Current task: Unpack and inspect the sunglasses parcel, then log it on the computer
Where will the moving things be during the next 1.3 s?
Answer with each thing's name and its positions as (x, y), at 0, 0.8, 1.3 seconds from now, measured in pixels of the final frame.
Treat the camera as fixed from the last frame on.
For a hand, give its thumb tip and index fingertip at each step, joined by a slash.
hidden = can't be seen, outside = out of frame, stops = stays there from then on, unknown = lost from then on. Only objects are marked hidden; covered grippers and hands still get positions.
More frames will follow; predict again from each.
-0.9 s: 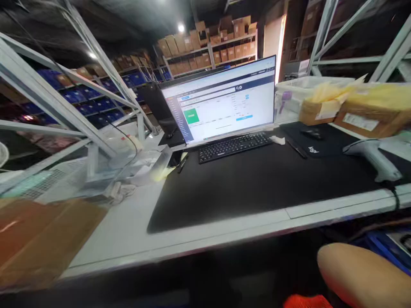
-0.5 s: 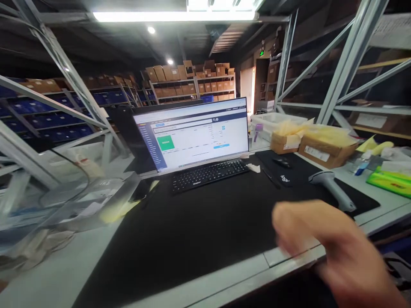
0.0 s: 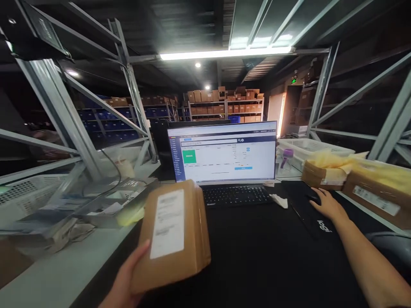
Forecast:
cardboard parcel with yellow tape: (173, 235) (186, 246) (187, 246)
left hand: (151, 243)/(156, 239) (166, 247)/(173, 242) (166, 248)/(170, 240)

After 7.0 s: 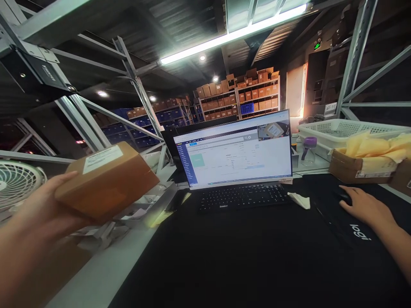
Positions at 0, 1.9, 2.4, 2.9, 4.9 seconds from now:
cardboard parcel with yellow tape: (108, 182) (107, 210) (165, 272) (180, 291) (183, 294)
left hand: (85, 175)/(102, 171) (97, 199)/(96, 209) (142, 294)/(164, 239) outside/(174, 289) outside/(179, 295)
right hand: (341, 197)/(340, 186) (325, 192)/(334, 204) unknown

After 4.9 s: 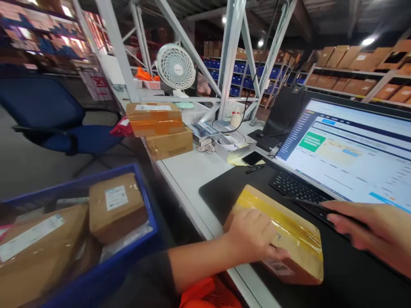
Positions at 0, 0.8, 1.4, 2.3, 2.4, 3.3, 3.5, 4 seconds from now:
cardboard parcel with yellow tape: (277, 235) (274, 231) (270, 227) (276, 227) (276, 226) (281, 229) (280, 229) (280, 241)
black utility knife: hidden (299, 212) (303, 208) (359, 246) (354, 266) (327, 233) (323, 232) (300, 220)
left hand: (294, 259)/(269, 230) (276, 233)/(267, 231) (279, 231)/(268, 223) (274, 233)/(271, 223) (276, 232)/(270, 222) (278, 240)/(274, 223) (277, 250)/(273, 222) (267, 260)/(273, 224)

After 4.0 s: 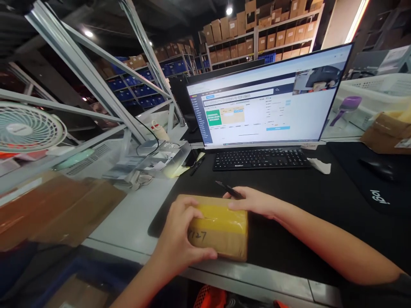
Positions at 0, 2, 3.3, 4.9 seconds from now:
cardboard parcel with yellow tape: (213, 228) (190, 223) (196, 208) (192, 210)
black utility knife: (230, 191) (246, 192) (230, 226) hidden
left hand: (214, 251)/(200, 220) (183, 201)/(195, 197) (174, 210)/(185, 206) (170, 226)/(172, 195)
right hand: (224, 210)/(223, 202) (239, 202)/(235, 191) (233, 222)/(226, 217) (320, 154)/(325, 151)

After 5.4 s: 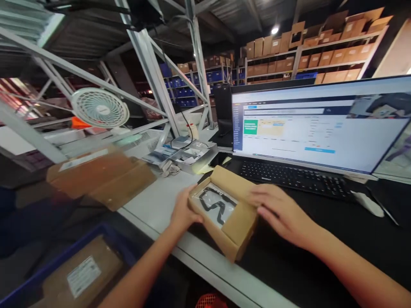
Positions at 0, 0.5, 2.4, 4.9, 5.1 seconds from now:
cardboard parcel with yellow tape: (223, 210) (224, 218) (288, 210) (157, 190) (157, 190)
sunglasses product box: (216, 205) (222, 212) hidden (313, 215) (314, 214)
clear plastic wrap: (216, 205) (223, 212) hidden (312, 215) (313, 214)
left hand: (205, 221)/(195, 186) (207, 221)/(196, 188) (262, 208)/(274, 162) (210, 232)/(211, 218) (259, 224)/(259, 197)
right hand: (261, 208)/(251, 200) (256, 231)/(251, 205) (288, 239)/(280, 205) (298, 224)/(285, 217) (302, 225)/(289, 224)

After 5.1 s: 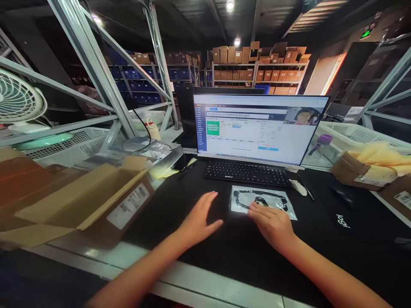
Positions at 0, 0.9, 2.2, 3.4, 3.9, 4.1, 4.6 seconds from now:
sunglasses product box: (262, 204) (264, 209) (264, 239) (237, 204) (218, 205) stops
clear plastic wrap: (262, 204) (259, 208) (272, 195) hidden (58, 156) (66, 212) (69, 212)
left hand: (220, 222)/(219, 196) (236, 235)/(236, 228) (230, 255)/(238, 220) (213, 222)/(213, 187) (219, 228)/(219, 186) unknown
right hand: (253, 215)/(244, 216) (242, 227)/(238, 227) (266, 176)/(266, 179) unknown

